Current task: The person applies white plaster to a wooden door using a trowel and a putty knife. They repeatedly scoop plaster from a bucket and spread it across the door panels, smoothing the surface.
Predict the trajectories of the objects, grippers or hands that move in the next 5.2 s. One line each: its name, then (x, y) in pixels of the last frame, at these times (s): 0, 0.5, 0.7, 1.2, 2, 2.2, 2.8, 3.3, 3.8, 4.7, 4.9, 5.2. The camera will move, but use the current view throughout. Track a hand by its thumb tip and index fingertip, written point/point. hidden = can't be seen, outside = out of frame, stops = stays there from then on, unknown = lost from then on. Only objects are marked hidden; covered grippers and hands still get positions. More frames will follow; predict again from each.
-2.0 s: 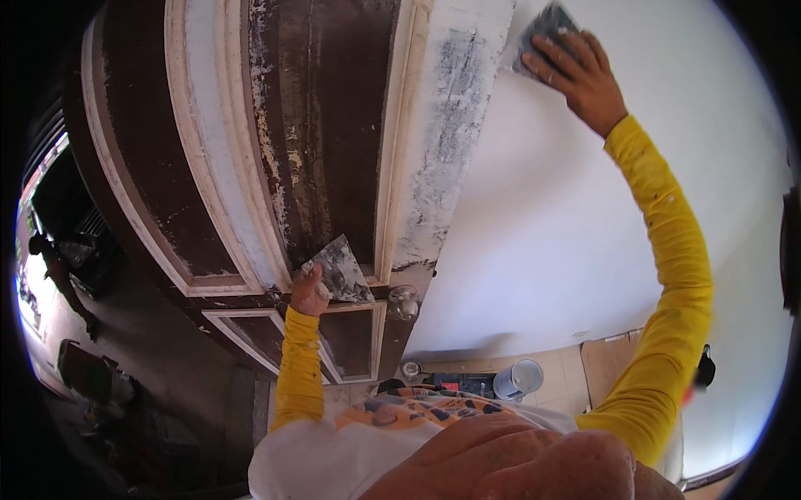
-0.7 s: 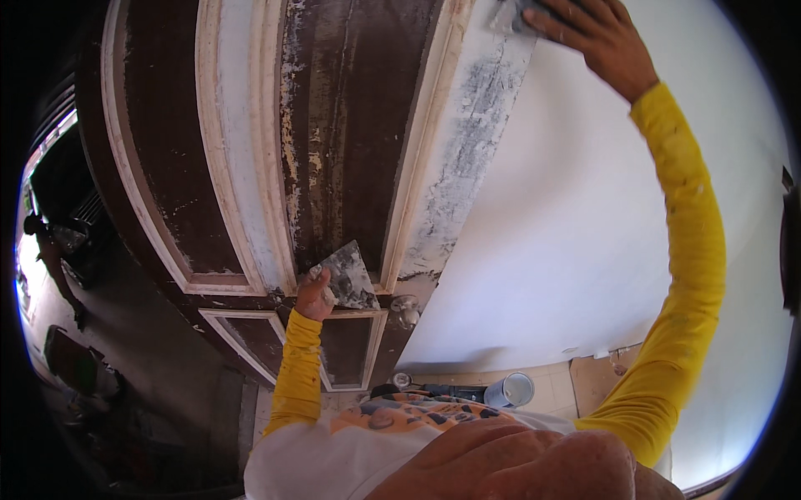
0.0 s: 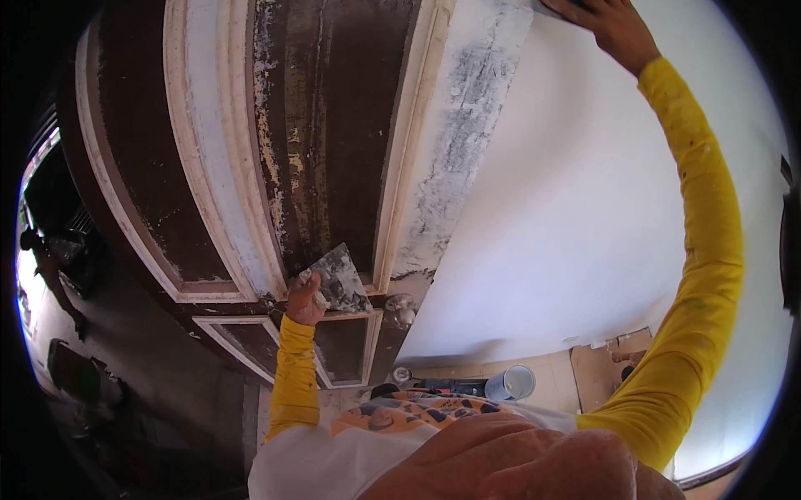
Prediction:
wide plaster-smeared metal scraper blade: (338, 281) (345, 278) (344, 277) (335, 290) (401, 342) (405, 336) (446, 373) (505, 404) (501, 407) (522, 382) (511, 381) (513, 394)
dark gray metal putty knife: (551, 6) (508, 15) (546, 107) (506, 380) (563, 404) (563, 401) (556, 390) (532, 375) (520, 397) (535, 402) (542, 397) (525, 393)
left hand: (309, 279)/(320, 265) (318, 274)/(328, 259) (322, 275)/(325, 260) (300, 278)/(321, 264) (403, 314)/(375, 312) (403, 302)/(375, 307) (460, 336)/(444, 318) (534, 385)/(523, 362) (508, 384)/(493, 392) (518, 373)/(512, 374) (506, 373)/(501, 374) (514, 381)/(509, 382)
right hand: (601, 21)/(549, 1) (552, 38)/(504, 0) (575, 134)/(533, 112) (508, 391)/(515, 377) (568, 411)/(567, 399) (567, 407)/(567, 395) (558, 394)/(557, 385) (537, 386)/(536, 372) (527, 390)/(525, 395) (540, 398)/(539, 394) (544, 403)/(542, 394) (531, 401)/(527, 391)

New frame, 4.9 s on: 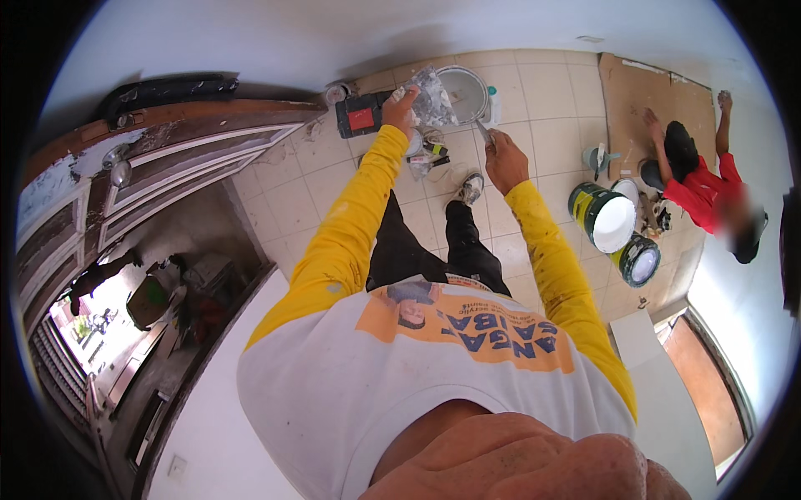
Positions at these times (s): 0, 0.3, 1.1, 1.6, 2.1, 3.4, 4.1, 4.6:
wide plaster-smeared metal scraper blade: (431, 99) (441, 120) (435, 136) (450, 117) (422, 147) (395, 143) (423, 115) (444, 96)
dark gray metal putty knife: (484, 135) (459, 121) (486, 140) (498, 157) (481, 116) (475, 109) (488, 118) (497, 93)
left hand: (414, 88)/(415, 87) (437, 100)/(436, 99) (443, 109)/(431, 102) (445, 99)/(441, 97) (422, 103)/(413, 101) (411, 108)/(421, 94) (429, 102)/(423, 84) (423, 85)/(430, 85)
right hand: (487, 147)/(485, 129) (473, 135)/(463, 116) (494, 133)/(500, 132) (503, 152)/(508, 146) (488, 111)/(495, 99) (481, 99)/(483, 98) (502, 111)/(497, 107) (509, 106)/(505, 86)

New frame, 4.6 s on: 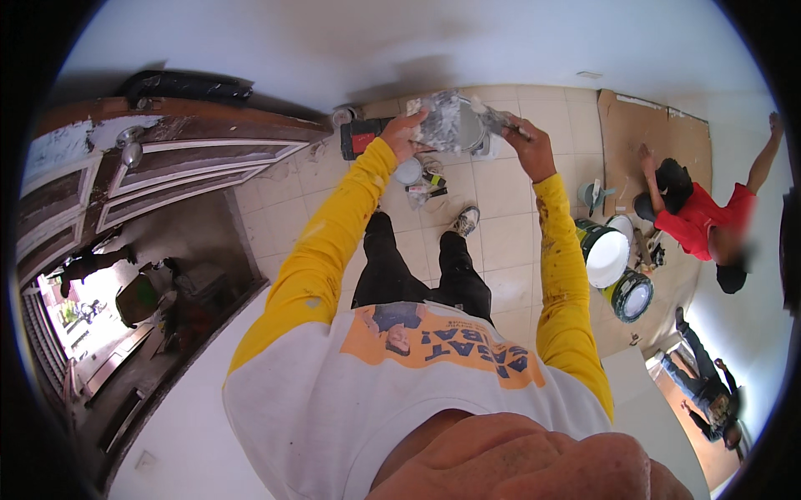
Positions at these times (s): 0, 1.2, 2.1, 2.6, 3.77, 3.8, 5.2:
wide plaster-smeared metal scraper blade: (444, 122) (258, 209) (101, 242) (66, 212) (146, 217) (146, 216) (156, 203)
dark gray metal putty knife: (494, 121) (381, 196) (108, 237) (135, 221) hidden hidden hidden
left hand: (426, 110)/(432, 112) (233, 205)/(248, 195) (91, 249)/(91, 231) (61, 233)/(58, 211) (137, 227)/(137, 212) (137, 226)/(137, 211) (147, 214)/(149, 197)
right hand: (505, 134)/(502, 115) (398, 215)/(394, 203) (132, 241)/(107, 246) (148, 236)/(144, 213) unknown

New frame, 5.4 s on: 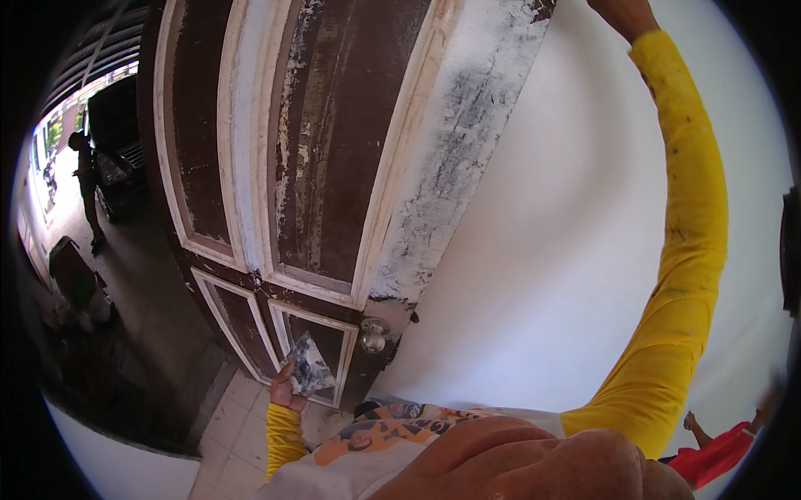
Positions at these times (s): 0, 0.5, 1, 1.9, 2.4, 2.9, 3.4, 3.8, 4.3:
wide plaster-smeared metal scraper blade: (309, 365) (316, 361) (313, 365) (314, 352) (319, 348) (322, 340) (293, 348) (304, 345) (296, 347)
dark gray metal putty knife: hidden hidden (584, 15) (566, 13) (555, 13) (574, 35) (593, 60) (598, 20) (611, 50)
left hand: (292, 360)/(303, 352) (299, 356)/(308, 348) (295, 360)/(306, 353) (297, 344)/(310, 339) (304, 341)/(316, 335) (307, 330)/(321, 327) (277, 337)/(292, 333) (287, 330)/(301, 328) (283, 335)/(297, 332)
right hand: outside outside (617, 42)/(589, 16) outside (598, 31)/outside outside (608, 103)/(568, 62) (613, 66)/(589, 19) (616, 83)/(595, 37)

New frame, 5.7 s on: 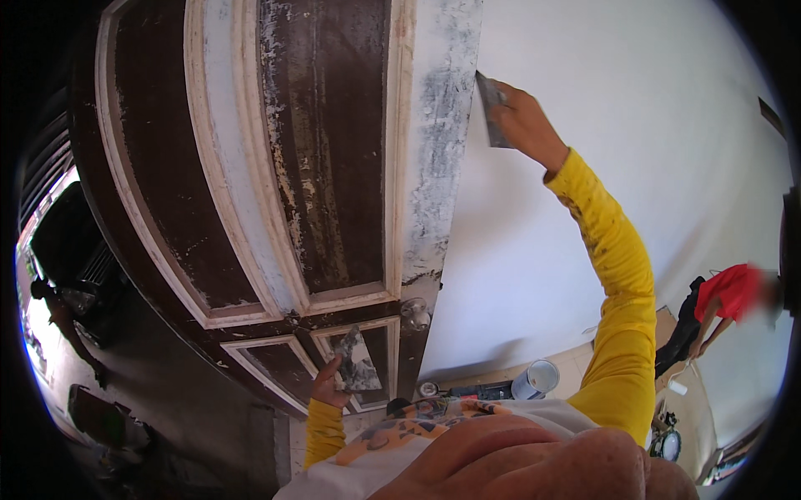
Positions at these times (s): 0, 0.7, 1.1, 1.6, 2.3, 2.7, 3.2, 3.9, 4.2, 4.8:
dark gray metal putty knife: (493, 110) (486, 43) (499, 24) (485, 34) (465, 50) (489, 19) outside (445, 28) (472, 16) outside
left hand: (335, 357)/(345, 350) (342, 354)/(350, 347) (341, 349)/(352, 341) (345, 351)/(355, 344) (341, 365)/(346, 359) (341, 355)/(352, 347) (340, 361)/(346, 353) (350, 358)/(356, 351) (351, 358)/(361, 351) (346, 365)/(352, 358)
right hand: (493, 96)/(487, 73) (485, 62)/(462, 29) (505, 24)/outside (512, 25)/outside (473, 73)/(443, 46) outside (556, 12)/outside (461, 34)/(448, 8) (533, 22)/outside outside

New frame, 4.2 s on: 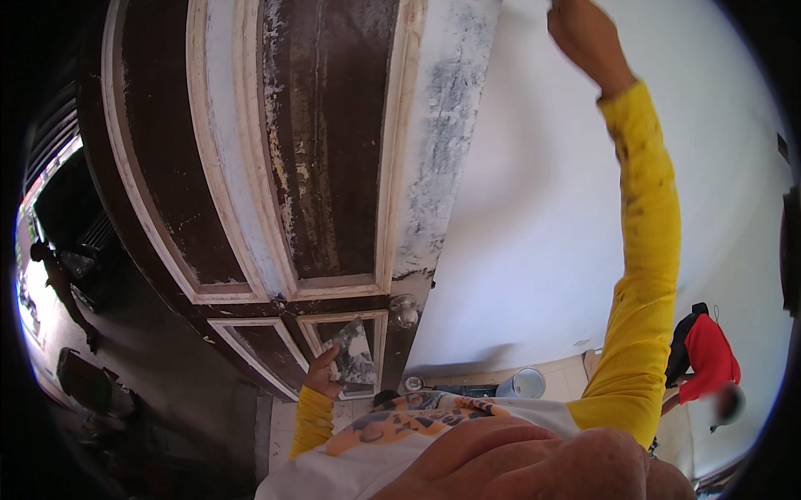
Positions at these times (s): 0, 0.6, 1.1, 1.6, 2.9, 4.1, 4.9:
wide plaster-smeared metal scraper blade: (353, 354) (348, 357) (339, 315) (385, 194) (259, 306) (287, 283) (300, 307)
dark gray metal putty knife: (491, 7) outside (518, 133) (446, 201) hidden hidden outside
left hand: (336, 346)/(347, 341) (331, 353)/(337, 347) (312, 308)/(324, 293) (368, 178)/(374, 171) (239, 308)/(244, 300) (271, 285)/(270, 280) (282, 306)/(284, 298)
right hand: (556, 19)/outside outside (530, 150)/(535, 114) (469, 241)/(440, 214) outside outside outside

